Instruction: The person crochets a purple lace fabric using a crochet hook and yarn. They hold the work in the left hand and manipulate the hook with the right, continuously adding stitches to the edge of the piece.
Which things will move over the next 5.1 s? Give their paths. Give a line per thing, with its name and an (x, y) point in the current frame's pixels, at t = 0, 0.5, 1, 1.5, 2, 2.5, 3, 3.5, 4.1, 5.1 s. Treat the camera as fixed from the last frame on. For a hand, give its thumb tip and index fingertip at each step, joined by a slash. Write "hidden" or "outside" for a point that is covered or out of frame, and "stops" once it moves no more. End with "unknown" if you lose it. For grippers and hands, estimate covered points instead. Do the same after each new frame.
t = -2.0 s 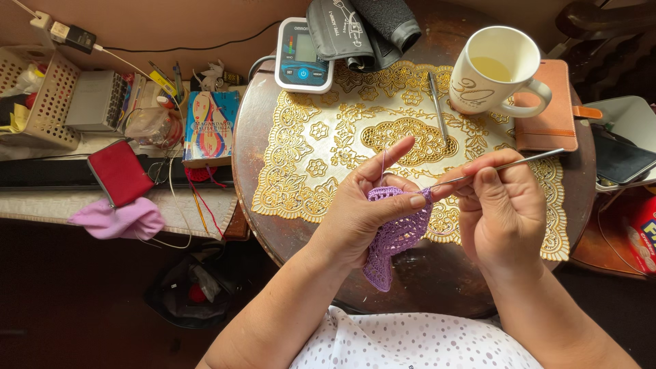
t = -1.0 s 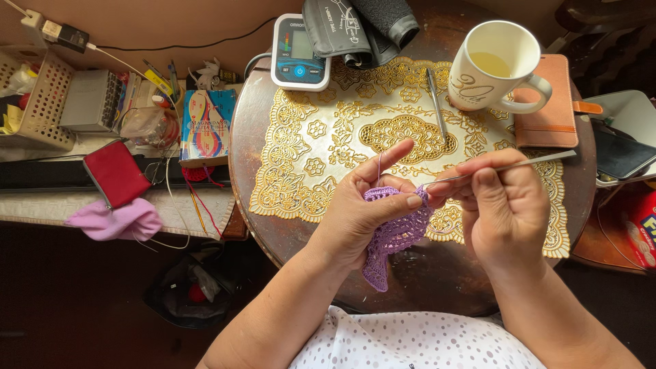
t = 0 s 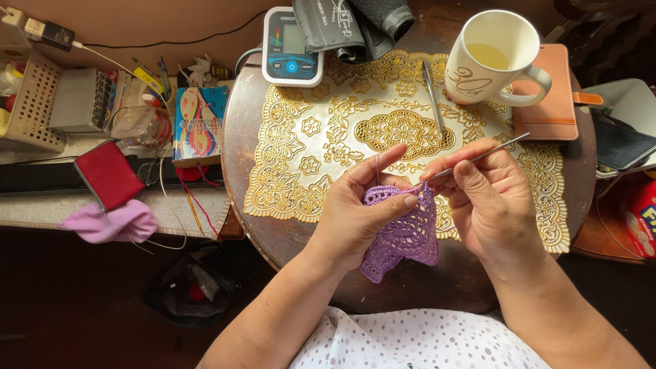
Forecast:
silver crochet hook: (476, 159) (483, 165) (485, 177) (481, 177) (455, 217) (476, 208) (466, 167) (434, 210) (476, 168) (477, 180)
right hand: (466, 166)/(457, 166) (461, 173)/(456, 172) (453, 182)/(450, 178) (450, 182)/(447, 175) (419, 203)/(423, 195) (447, 204)/(440, 196) (460, 170)/(448, 169) (413, 203)/(407, 195) (471, 171)/(455, 176) (467, 183)/(453, 180)

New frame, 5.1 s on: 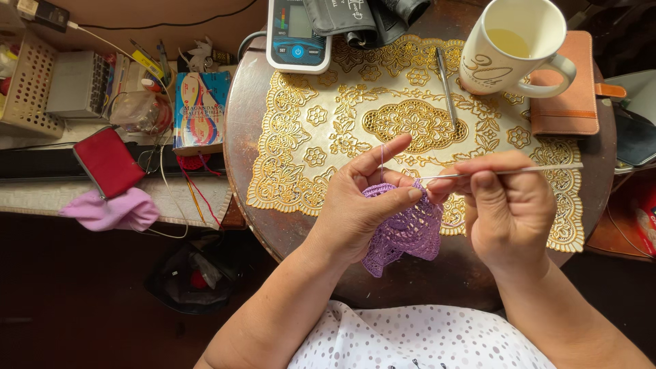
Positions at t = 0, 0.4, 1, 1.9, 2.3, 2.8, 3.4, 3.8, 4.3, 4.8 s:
purple crocheted lace piece: (404, 230) (414, 225) (416, 223) (420, 220) (421, 215) (417, 220) (420, 220) (418, 222) (418, 222) (426, 216)
silver crochet hook: (492, 173) (470, 184) (489, 149) (506, 150) (484, 187) (519, 165) (498, 156) (468, 200) (507, 158) (463, 193)
left hand: (415, 196)/(407, 140) (428, 189)/(406, 129) (423, 197)/(421, 146) (431, 193)/(427, 139) (428, 183)/(415, 128) (427, 191)/(420, 134) (433, 192)/(427, 137) (428, 192)/(415, 131) (425, 198)/(426, 143) (441, 190)/(423, 124)
right hand: (481, 177)/(466, 173) (441, 175)/(436, 168) (485, 157)/(467, 159) (502, 157)/(484, 154) (452, 185)/(445, 177) (504, 169)/(488, 166) (496, 156)/(480, 165) (441, 192)/(433, 183) (505, 161)/(485, 164) (445, 180)/(444, 173)

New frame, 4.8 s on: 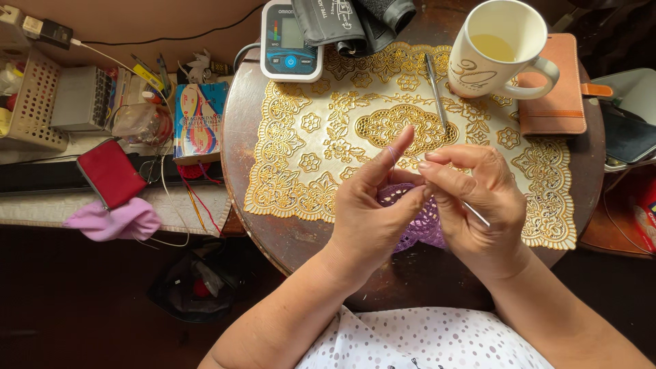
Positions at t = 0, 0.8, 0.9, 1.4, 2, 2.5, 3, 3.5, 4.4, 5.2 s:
purple crocheted lace piece: (418, 218) (413, 207) (416, 212) (406, 222) (406, 235) (404, 223) (403, 225) (398, 229) (411, 224) (414, 220)
silver crochet hook: (452, 195) (482, 176) (488, 173) (509, 156) (475, 218) (501, 157) (439, 206) (501, 162) (470, 186) (467, 189)
left hand: (431, 193)/(412, 129) (426, 209)/(413, 122) (433, 205)/(406, 116) (418, 200)/(412, 132) (422, 202)/(413, 137) (423, 197)/(403, 127) (417, 189)/(400, 130) (417, 198)/(411, 140) (418, 194)/(405, 136) (424, 200)/(416, 154)
right hand: (435, 182)/(433, 176) (456, 186)/(454, 185) (460, 179)/(459, 179) (493, 165)/(478, 169) (442, 219)/(441, 206) (491, 162)/(480, 162) (422, 199)/(417, 193) (495, 165)/(480, 167) (444, 185)/(442, 176) (438, 178)/(445, 169)

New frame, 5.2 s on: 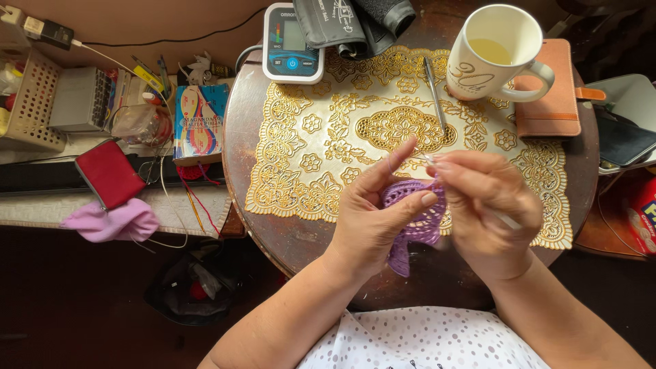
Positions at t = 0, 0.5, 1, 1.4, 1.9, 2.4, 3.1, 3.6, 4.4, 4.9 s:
purple crocheted lace piece: (414, 220) (424, 208) (415, 218) (412, 218) (411, 217) (409, 215) (416, 213) (402, 223) (410, 218) (406, 223)
silver crochet hook: (467, 190) (493, 175) (484, 166) (500, 162) (489, 212) (475, 221) (489, 194) (449, 222) (483, 174) (475, 201)
left hand: (425, 201)/(417, 155) (368, 171)/(378, 186) (417, 203)/(395, 131) (416, 204)/(397, 134) (412, 199)/(391, 132) (411, 194)/(386, 132) (411, 192)/(386, 135) (417, 202)/(397, 141) (415, 193)/(392, 131) (411, 199)/(397, 142)
right hand: (439, 178)/(446, 170) (464, 184)/(464, 184) (470, 171)/(466, 171) (481, 171)/(476, 172) (449, 203)/(454, 194) (433, 203)/(443, 197) (454, 190)/(458, 187) (421, 206)/(421, 204) (464, 182)/(456, 181) (446, 194)/(444, 190)

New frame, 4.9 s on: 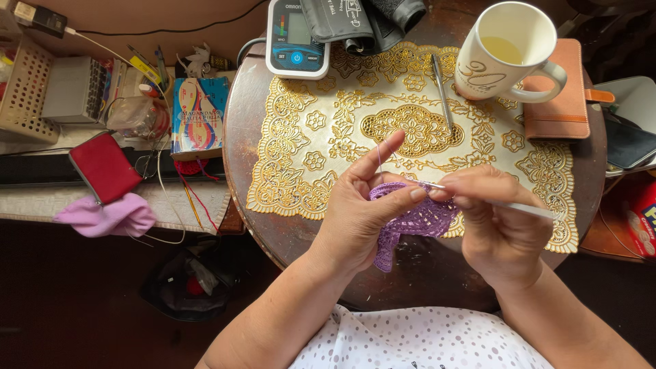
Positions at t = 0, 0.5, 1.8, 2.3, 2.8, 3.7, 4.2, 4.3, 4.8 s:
purple crocheted lace piece: (410, 219) (411, 221) (415, 219) (438, 221) (428, 215) stops
silver crochet hook: (484, 199) (497, 165) (460, 195) (487, 171) (483, 167) (490, 212) (480, 153) (489, 158) (503, 193)
left hand: (417, 195)/(402, 137) (422, 198)/(410, 138) (424, 195)/(408, 139) (408, 201)/(405, 219) (430, 206)/(424, 141) (421, 196)/(408, 142) (424, 194)/(413, 141) (421, 190)/(408, 135) (421, 191)/(411, 141)
right hand: (453, 191)/(452, 187) (494, 168)/(474, 173) (432, 180)/(435, 174) (471, 178)/(471, 178) (467, 173)/(462, 174) (461, 199)/(464, 188) (481, 156)/(466, 153) (480, 161)/(468, 159) (462, 184)/(466, 180)

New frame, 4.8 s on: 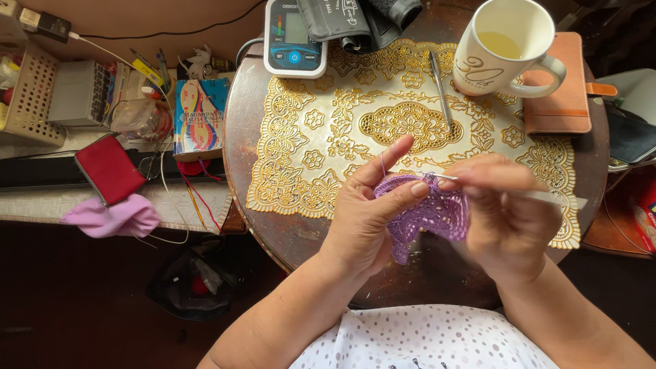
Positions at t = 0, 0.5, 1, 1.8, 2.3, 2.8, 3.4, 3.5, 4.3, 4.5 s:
purple crocheted lace piece: (424, 213) (423, 216) (420, 216) (413, 229) (412, 225) (420, 224) (410, 222) (409, 224) (415, 218) (406, 225)
silver crochet hook: (502, 190) (505, 155) (482, 159) (479, 195) (464, 159) (484, 162) (495, 203) (456, 214) (489, 168) (447, 211)
left hand: (420, 189)/(409, 139) (420, 191)/(414, 146) (421, 191)/(402, 143) (420, 198)/(390, 132) (422, 198)/(401, 121) (420, 194)/(396, 128) (418, 192)/(394, 130) (417, 193)/(394, 130) (416, 191)/(378, 119) (419, 193)/(374, 120)
right hand: (461, 181)/(465, 178) (500, 157)/(484, 162) (472, 161)/(463, 158) (463, 193)/(457, 188) (476, 154)/(460, 156) (468, 168)/(464, 170) (456, 194)/(460, 185) (435, 199)/(436, 195) (468, 174)/(463, 173) (426, 190)/(424, 187)

